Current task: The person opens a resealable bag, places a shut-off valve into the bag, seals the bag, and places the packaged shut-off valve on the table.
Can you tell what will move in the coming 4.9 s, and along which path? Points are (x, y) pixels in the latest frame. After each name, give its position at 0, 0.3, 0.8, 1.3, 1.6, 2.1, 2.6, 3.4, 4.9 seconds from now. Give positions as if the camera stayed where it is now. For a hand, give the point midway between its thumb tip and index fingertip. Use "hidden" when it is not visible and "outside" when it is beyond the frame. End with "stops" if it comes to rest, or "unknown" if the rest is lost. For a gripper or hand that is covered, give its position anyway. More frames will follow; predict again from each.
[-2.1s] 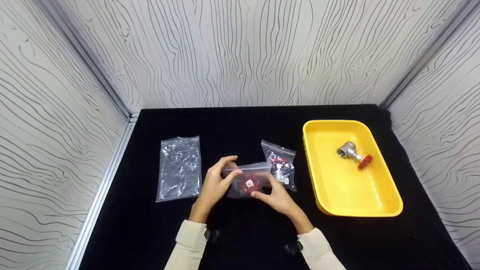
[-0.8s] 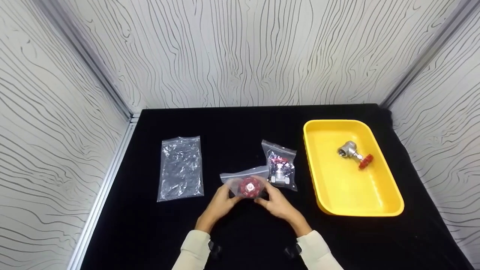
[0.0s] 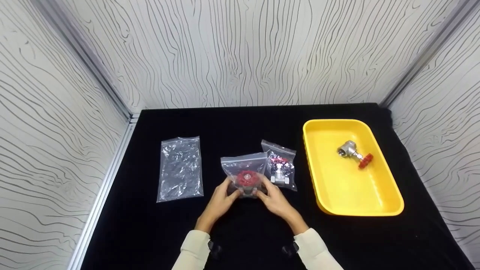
sealed clear bag with red-handled valve: (246, 175) (244, 171) (242, 165) stops
left hand: (248, 191) (246, 186) (242, 180) (243, 178) (244, 177) (243, 177) (243, 178) (238, 179) (211, 181)
right hand: (259, 188) (257, 185) (255, 181) (257, 179) (257, 178) (256, 177) (257, 178) (258, 179) (244, 184)

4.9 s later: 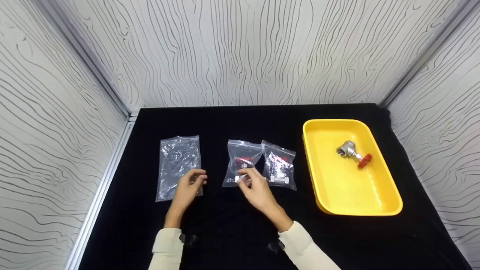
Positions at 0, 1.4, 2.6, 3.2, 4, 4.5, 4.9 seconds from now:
empty clear resealable bag: (179, 168) (179, 168) (186, 175) (189, 174) (198, 170) (207, 169) (216, 166)
left hand: (210, 181) (170, 187) (174, 193) (177, 192) (187, 186) (195, 178) (205, 177)
right hand: (244, 183) (215, 188) (215, 187) (216, 188) (226, 186) (237, 183) (246, 181)

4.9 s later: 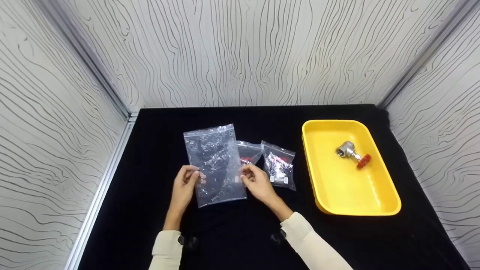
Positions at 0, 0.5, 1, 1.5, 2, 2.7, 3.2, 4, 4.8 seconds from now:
empty clear resealable bag: (215, 166) (225, 166) (234, 164) (241, 165) (246, 169) (249, 172) (262, 171) (259, 181) (258, 189)
left hand: (204, 177) (215, 177) (221, 174) (225, 168) (232, 170) (234, 169) (238, 169) (255, 168) (260, 177)
right hand: (246, 181) (250, 175) (259, 173) (265, 174) (271, 168) (273, 169) (283, 171) (277, 186) (267, 180)

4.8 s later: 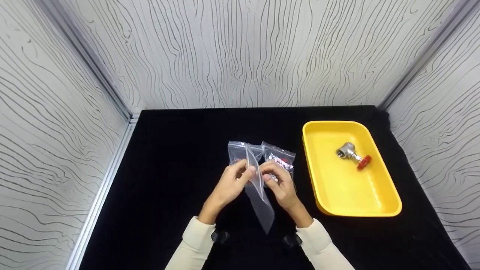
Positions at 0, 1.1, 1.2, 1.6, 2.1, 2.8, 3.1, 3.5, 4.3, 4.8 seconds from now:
empty clear resealable bag: (259, 190) (250, 191) (250, 191) (249, 189) (247, 191) (248, 194) (250, 196) (246, 194) (245, 196) (243, 198)
left hand: (260, 177) (259, 187) (257, 187) (248, 183) (243, 180) (257, 183) (261, 193) (256, 190) stops
right hand: (268, 180) (267, 180) (269, 180) (282, 177) (284, 175) (282, 178) (283, 177) (281, 176) (281, 177) (291, 167)

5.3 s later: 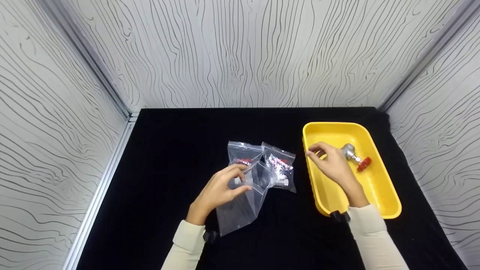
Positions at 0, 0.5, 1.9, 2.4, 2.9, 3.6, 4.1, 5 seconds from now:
right hand: (313, 158) (328, 155) (353, 155) (354, 156) (354, 158) (348, 158) (348, 163) (348, 167)

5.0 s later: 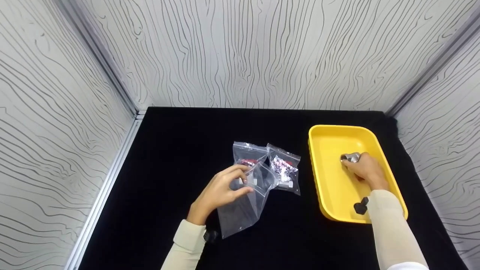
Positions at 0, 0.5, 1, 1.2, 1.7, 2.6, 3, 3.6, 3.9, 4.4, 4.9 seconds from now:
metal shut-off valve with red handle: (355, 160) (355, 161) (353, 158) (351, 158) (350, 157) (344, 155) (339, 156) (330, 157) (323, 159) (310, 163) (297, 171)
right hand: (354, 171) (354, 171) (353, 165) (352, 163) (350, 161) (343, 160) (339, 161) (329, 163) (322, 165) (309, 169) (296, 178)

